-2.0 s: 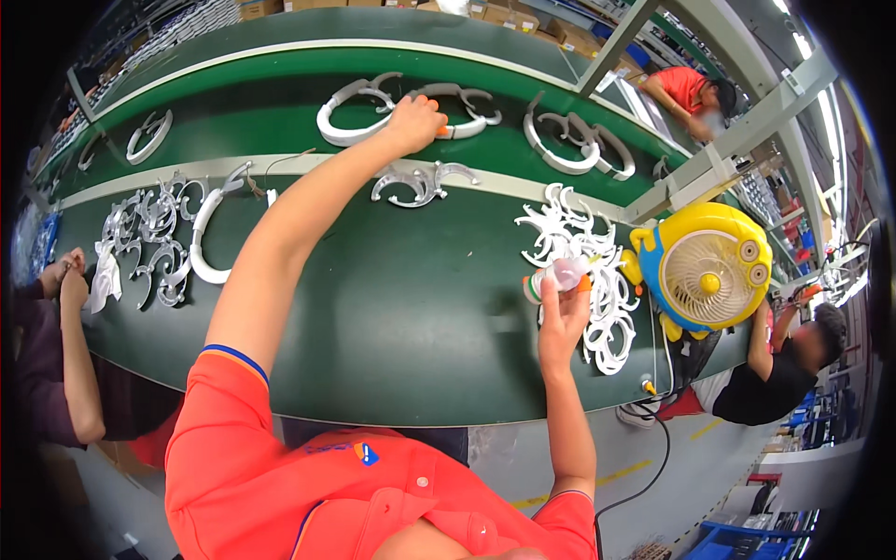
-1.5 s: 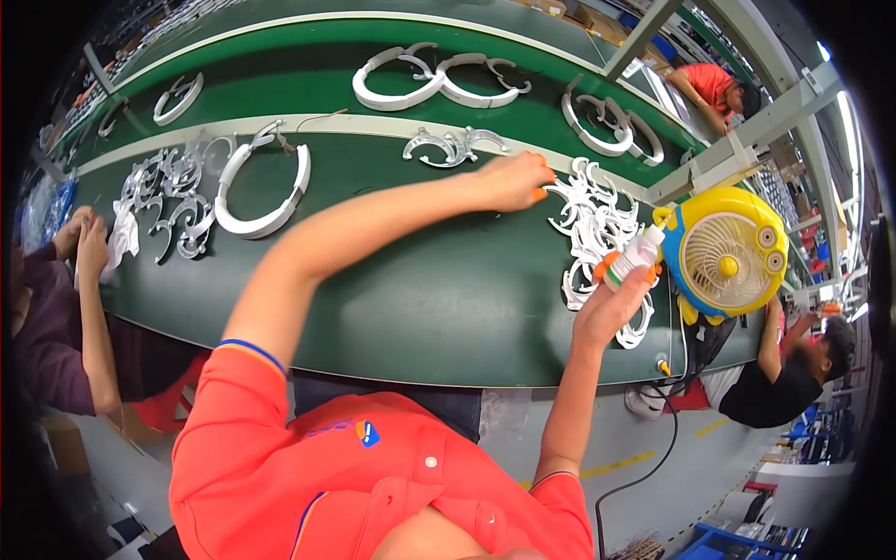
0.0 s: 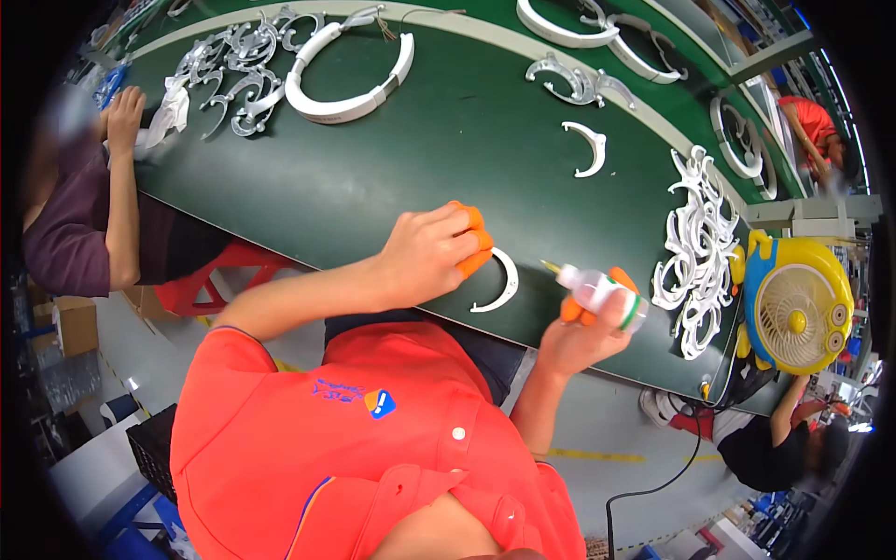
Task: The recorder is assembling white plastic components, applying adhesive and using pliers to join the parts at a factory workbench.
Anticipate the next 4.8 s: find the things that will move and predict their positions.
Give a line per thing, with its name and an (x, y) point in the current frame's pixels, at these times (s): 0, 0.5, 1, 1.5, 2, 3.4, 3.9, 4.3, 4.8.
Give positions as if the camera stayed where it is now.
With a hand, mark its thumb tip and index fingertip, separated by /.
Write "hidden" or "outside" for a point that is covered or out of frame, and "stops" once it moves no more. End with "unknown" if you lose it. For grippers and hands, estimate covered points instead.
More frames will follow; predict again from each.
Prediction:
small glue bottle with green and white label: (602, 294) (559, 298) (562, 300) (560, 299) (566, 310) (601, 295) (626, 293) (631, 302) (630, 294)
white C-shaped plastic part: (510, 279) (513, 285) (515, 284) (516, 282) (486, 246) (423, 197) (268, 122) (283, 163) (287, 159)
left hand: (480, 254)/(482, 243) (477, 262)/(479, 251) (479, 260)/(480, 254) (479, 259)/(480, 253) (445, 233)/(444, 224) (383, 194)/(373, 187) (259, 125)/(245, 115) (489, 172)/(499, 158) (268, 185)/(252, 191)
right hand: (625, 291)/(616, 272) (551, 285)/(578, 278) (550, 284)/(581, 285) (548, 283)/(581, 284) (562, 302)/(585, 292) (638, 298)/(614, 272) (661, 294)/(634, 267) (662, 303)/(638, 277) (656, 296)/(634, 270)

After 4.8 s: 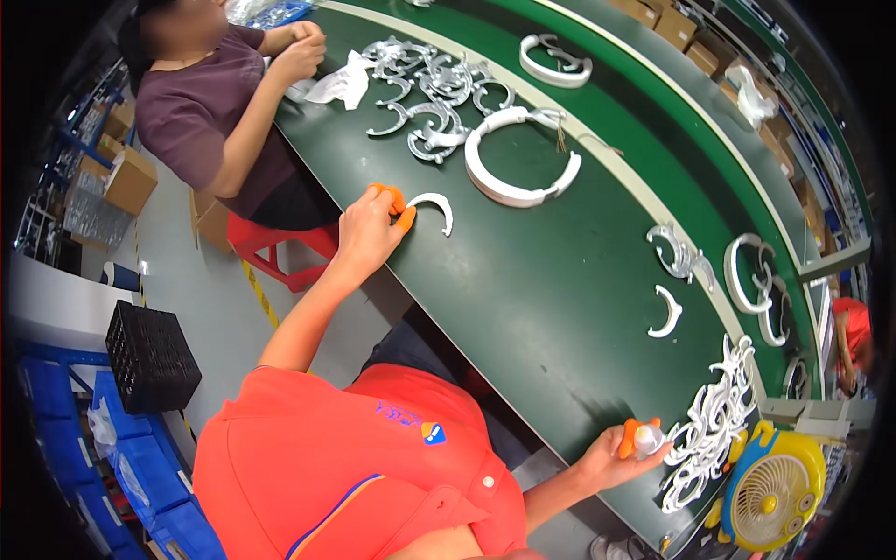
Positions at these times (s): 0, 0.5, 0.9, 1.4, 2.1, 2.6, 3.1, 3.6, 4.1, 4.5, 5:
small glue bottle with green and white label: (647, 440) (645, 442) (641, 438) (641, 438) (608, 426) (591, 410) (594, 411) (598, 423) (583, 408) (585, 407) (619, 417)
white C-shaped plastic part: (435, 202) (393, 162) stops
white C-shaped plastic part: (673, 312) (673, 312) (668, 310) (591, 329) (563, 388) (561, 393) (562, 394) (553, 342) (552, 343) (551, 344) (553, 336)
left hand: (409, 212)/(393, 207) (459, 186)/(454, 172) (658, 296)/(660, 279) (546, 362)/(560, 358) (543, 355)/(547, 349) (535, 362)/(540, 355) (535, 363)/(539, 355) (520, 316)/(523, 311) unknown
right hand: (666, 448)/(658, 421) (666, 452)/(657, 424) (665, 447)/(654, 422) (667, 447)/(655, 419) (626, 424)/(627, 412) (589, 397)/(609, 403) (591, 398)/(611, 404) (597, 413)/(612, 414) (572, 397)/(604, 399) (575, 394)/(606, 400) (636, 431)/(632, 406)

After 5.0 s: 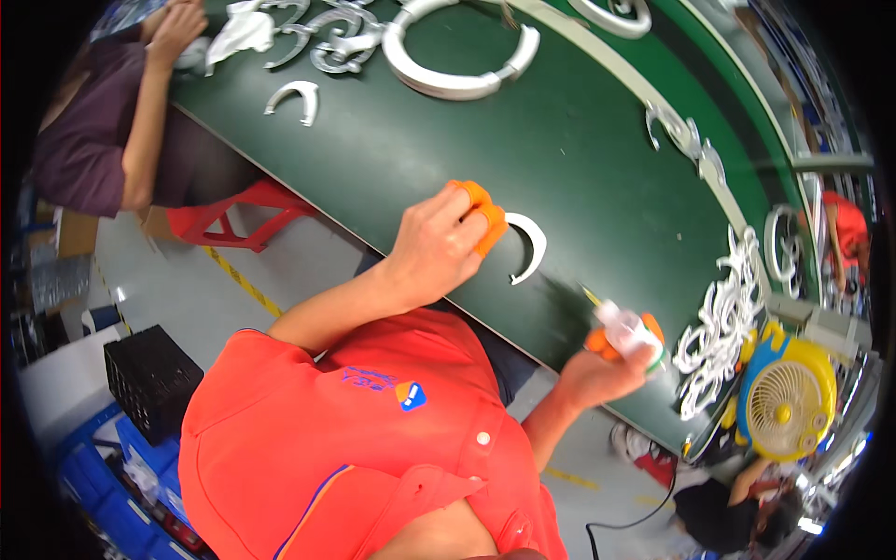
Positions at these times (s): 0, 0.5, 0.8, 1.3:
small glue bottle with green and white label: (629, 333) (709, 319) (716, 293) (703, 275)
white C-shaped plastic part: (538, 242) (392, 125) (388, 100) (380, 96)
left hand: (489, 221)/(483, 219) (340, 131)/(329, 122) (350, 107)/(340, 96) outside
right hand: (650, 351)/(641, 318) (698, 330)/(720, 304) (703, 293)/(726, 278) (683, 277)/(712, 264)

